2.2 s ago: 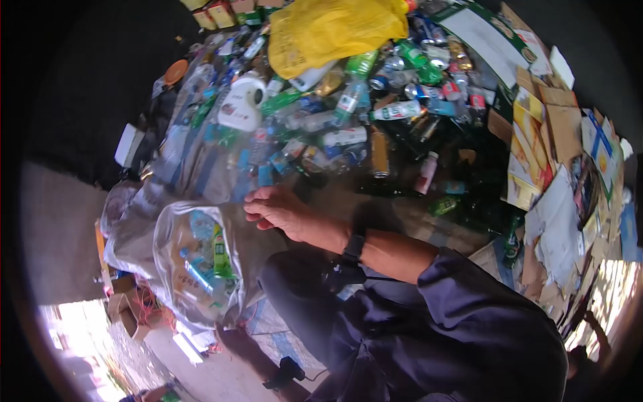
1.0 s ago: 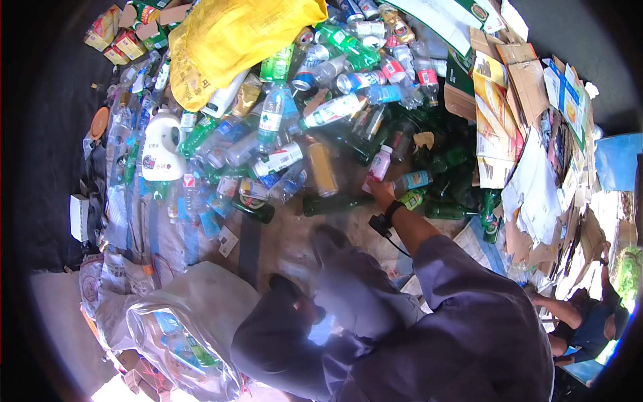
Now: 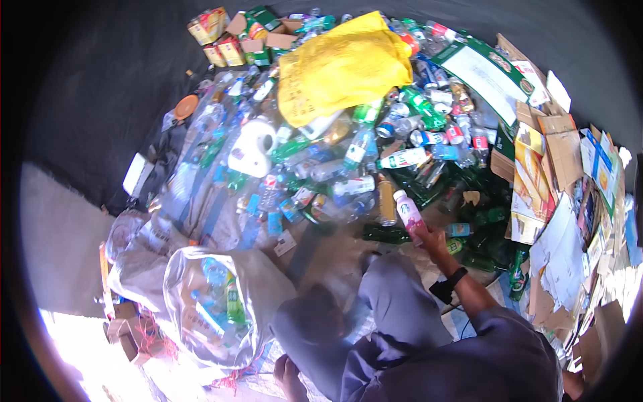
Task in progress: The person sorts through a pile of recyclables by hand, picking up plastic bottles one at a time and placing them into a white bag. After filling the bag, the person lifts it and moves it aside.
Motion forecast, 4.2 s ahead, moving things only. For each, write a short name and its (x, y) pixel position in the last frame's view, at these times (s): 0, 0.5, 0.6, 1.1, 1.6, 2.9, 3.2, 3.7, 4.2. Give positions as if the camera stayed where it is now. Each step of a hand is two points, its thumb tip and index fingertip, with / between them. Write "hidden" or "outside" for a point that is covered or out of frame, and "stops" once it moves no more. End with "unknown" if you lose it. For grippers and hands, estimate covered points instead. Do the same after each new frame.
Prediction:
pink and white plastic bottle: (409, 216) (251, 274) (231, 306) (230, 333) (216, 345) (223, 362) hidden hidden hidden
left hand: (289, 359)/(291, 353) (256, 356)/(246, 345) (255, 352)/(235, 340) (248, 359)/(224, 348) (228, 364)/(230, 365) (221, 381)/(212, 374) (265, 341)/(251, 328) (285, 303)/(277, 290) (291, 296)/(282, 287)
right hand: (414, 228)/(413, 228) (273, 290)/(273, 263) (252, 317)/(258, 293) (244, 337)/(238, 316) (227, 346)/(220, 323) (309, 272)/(304, 254) (424, 275)/(429, 268) (450, 292)/(452, 295) (437, 252)/(440, 252)

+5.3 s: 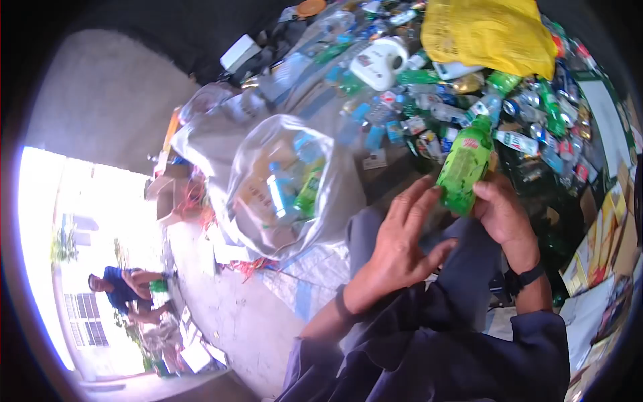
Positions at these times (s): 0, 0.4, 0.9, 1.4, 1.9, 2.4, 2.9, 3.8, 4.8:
short green bottle with lime label: (465, 166) (298, 208) (279, 239) (291, 224) (300, 204) (298, 222) stops
small clear bottle with blue label: (529, 237) (529, 237) (529, 237) (529, 237) (529, 237) (529, 237) (529, 237) (530, 237) (510, 209)
left hand: (450, 240)/(437, 184) (302, 250)/(270, 215) (280, 245)/(258, 228) (292, 232)/(275, 212) (297, 227)/(295, 205) (299, 232)/(289, 213) (377, 201)/(381, 179) (391, 191)/(390, 174) (395, 200)/(396, 189)
right hand: (479, 179)/(460, 166) (337, 227)/(332, 228) (324, 258)/(318, 247) (312, 237)/(307, 235) (307, 235)/(302, 231) (319, 228)/(313, 212) (506, 184)/(505, 181) (517, 233)/(520, 222) (492, 248)/(488, 241)

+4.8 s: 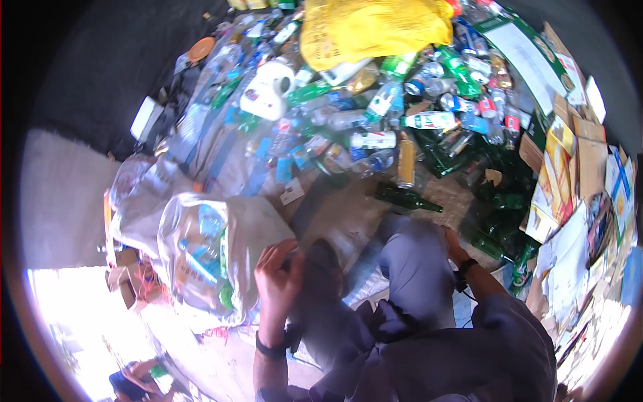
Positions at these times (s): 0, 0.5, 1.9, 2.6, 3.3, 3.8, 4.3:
small clear bottle with blue label: (440, 197) (407, 189) (191, 315) hidden hidden hidden hidden
left hand: (296, 253)/(294, 242) (289, 268)/(281, 252) (200, 315)/(186, 306) (194, 322)/(181, 313) (191, 334)/(179, 325) (247, 283)/(236, 266) (296, 252)/(291, 235)
right hand: (437, 237)/(431, 231) (415, 175)/(412, 171) (209, 308)/(203, 294) (214, 316)/(220, 310) (243, 300)/(240, 285) (442, 225)/(442, 222) (470, 253)/(467, 251)

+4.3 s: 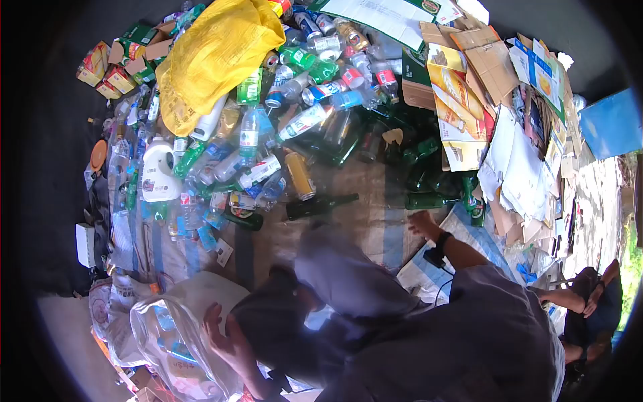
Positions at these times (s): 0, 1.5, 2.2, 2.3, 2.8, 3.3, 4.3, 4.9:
tall green soda bottle: (422, 151) (358, 204) (184, 278) (172, 323) (175, 396) (187, 392) (178, 371) (184, 370)
left hand: (224, 318)/(213, 306) (220, 312)/(218, 306) (245, 352)/(216, 340) (251, 368)/(208, 357) (225, 396)/(191, 401) (208, 396)/(185, 393) (202, 377)/(182, 369) (165, 376)/(159, 376)
right hand: (410, 216)/(407, 216) (367, 228)/(365, 228) (243, 301)/(239, 290) (228, 342)/(222, 328) outside/(220, 398) (188, 352)/(194, 345) (171, 327)/(178, 329) (176, 322)/(182, 324)

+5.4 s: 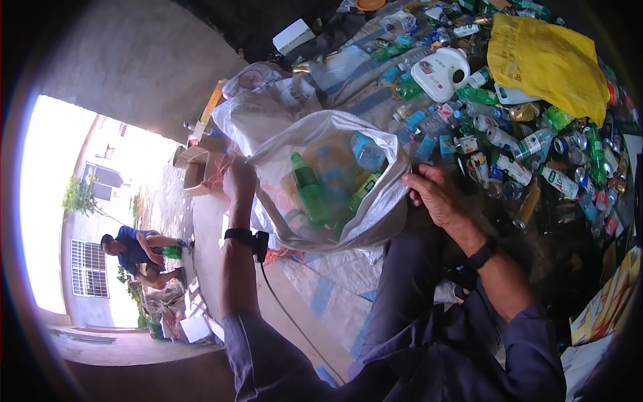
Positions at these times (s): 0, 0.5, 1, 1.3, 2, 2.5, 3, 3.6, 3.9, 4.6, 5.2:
white woven bag: (330, 183) (328, 183) (329, 181) (327, 182) (315, 175) (329, 176) stops
left hand: (246, 160)/(245, 160) (326, 144)/(319, 130) (331, 150)/(327, 131) (328, 172)/(327, 151) (362, 241)/(362, 211) (455, 250)/(454, 225) (473, 249)/(466, 228) (488, 236)/(473, 223) (487, 235)/(472, 222) (485, 230)/(473, 217) (478, 229)/(469, 218)
right hand: (405, 172)/(403, 179) (404, 174)/(401, 179) (404, 175)/(399, 178) (407, 176)/(401, 178) (417, 181)/(413, 180) (531, 162)/(522, 162) (562, 256)/(561, 257) (570, 246)/(570, 248) (540, 309)/(541, 307) (598, 216)/(596, 222) (598, 214)/(594, 221)

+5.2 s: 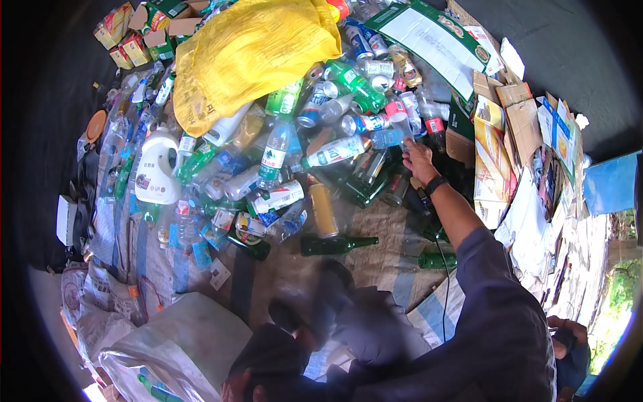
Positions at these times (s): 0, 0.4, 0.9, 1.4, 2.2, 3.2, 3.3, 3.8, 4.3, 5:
clear bottle with red label and yellow cap: (399, 115) (393, 147) (365, 199) (231, 324) (158, 387) (161, 380) stops
white woven bag: (173, 350) (173, 350) (173, 350) (173, 350) (173, 350) (183, 369) (181, 371) (177, 376) (183, 372) (183, 372)
left hand: (261, 382)/(248, 368) (264, 389)/(251, 375) (265, 393)/(251, 383) outside/(239, 399) (168, 400)/(153, 387) (134, 378)/(117, 367) (136, 384)/(119, 372) (139, 393)/(131, 385) outside outside
right hand: (404, 135)/(406, 142) (393, 160)/(393, 175) (383, 218)/(380, 227) (302, 359)/(311, 352) outside outside/(179, 390) outside/(182, 390) outside/(188, 386) (262, 215)/(269, 210) (260, 168)/(270, 169)

